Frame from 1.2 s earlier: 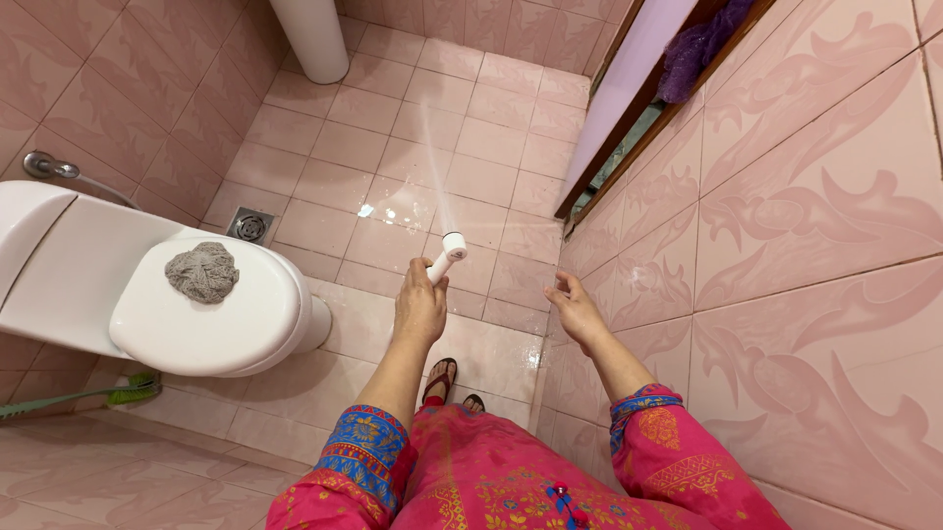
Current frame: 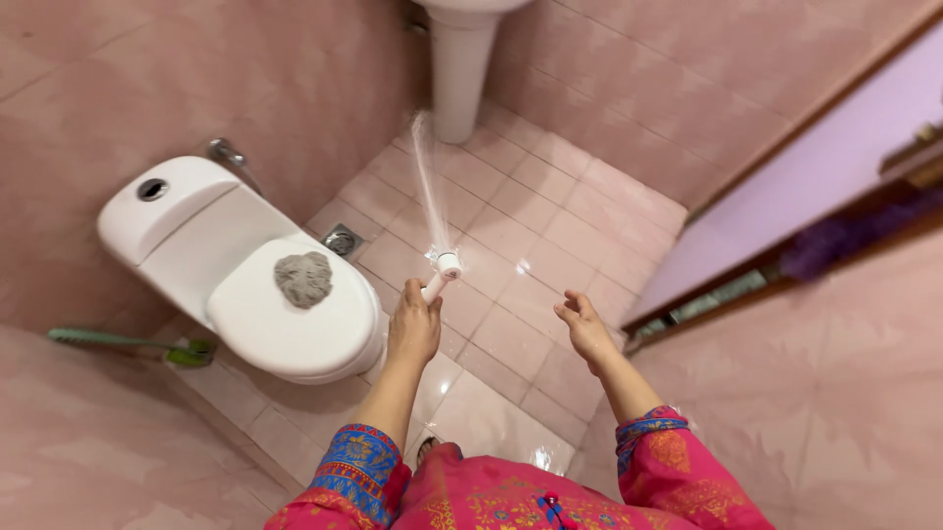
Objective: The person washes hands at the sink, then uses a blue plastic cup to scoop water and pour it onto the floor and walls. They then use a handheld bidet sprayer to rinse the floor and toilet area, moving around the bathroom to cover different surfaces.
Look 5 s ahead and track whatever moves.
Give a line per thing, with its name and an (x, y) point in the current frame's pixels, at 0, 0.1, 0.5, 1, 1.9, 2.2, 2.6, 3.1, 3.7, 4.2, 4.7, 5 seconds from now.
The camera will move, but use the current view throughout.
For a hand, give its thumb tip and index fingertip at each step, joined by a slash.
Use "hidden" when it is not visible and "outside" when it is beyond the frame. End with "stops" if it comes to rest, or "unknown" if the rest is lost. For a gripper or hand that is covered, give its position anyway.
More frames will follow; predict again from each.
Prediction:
white handheld bidet sprayer: (441, 278) (428, 273) (368, 260) (320, 327) (316, 388) (302, 429) (304, 481) (356, 430) (418, 384) (367, 467) outside outside
left hand: (437, 298)/(420, 286) (425, 292)/(408, 282) (377, 282)/(357, 277) (340, 338)/(316, 346) (340, 388)/(316, 398) (331, 427)/(314, 438) (335, 475)/(321, 492) (379, 441)/(361, 451) (434, 408)/(413, 409) (384, 450)/(370, 461) (383, 514)/(377, 528) (361, 529)/outside
right hand: (558, 307)/(567, 294) (545, 293)/(554, 280) (507, 260)/(514, 248) (504, 240)/(504, 229) (481, 253)/(476, 242) (469, 271)/(465, 259) (458, 292)/(455, 278) (447, 303)/(445, 289) (448, 300)/(447, 286) (411, 331)/(405, 314) (394, 353)/(386, 334) (395, 348)/(388, 330)

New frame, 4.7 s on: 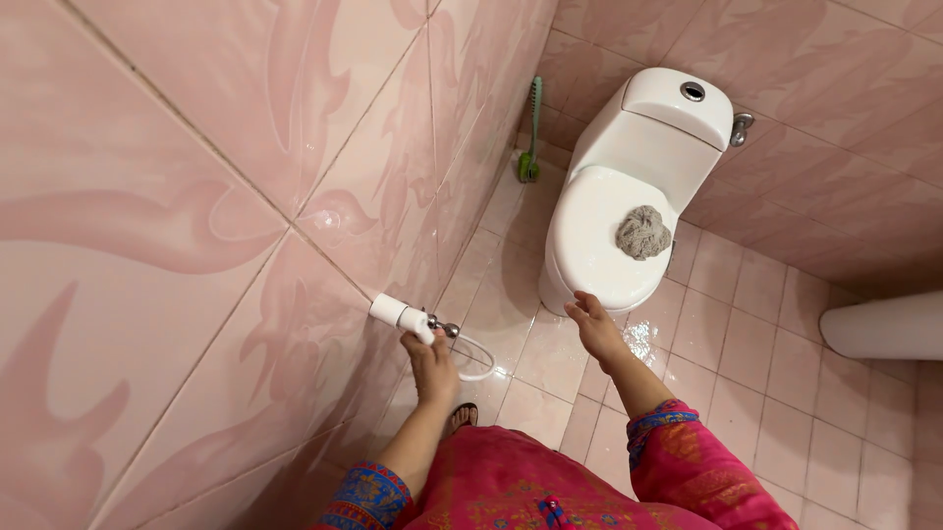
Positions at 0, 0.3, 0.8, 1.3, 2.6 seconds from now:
white handheld bidet sprayer: (417, 325) (402, 319) (354, 314) hidden hidden
left hand: (440, 330)/(424, 328) (422, 315)/(397, 314) (513, 326)/(494, 311) (703, 311)/(675, 273) outside
right hand: (569, 305)/(576, 294) (572, 305)/(579, 295) (597, 317)/(607, 308) (715, 372)/(721, 368) outside

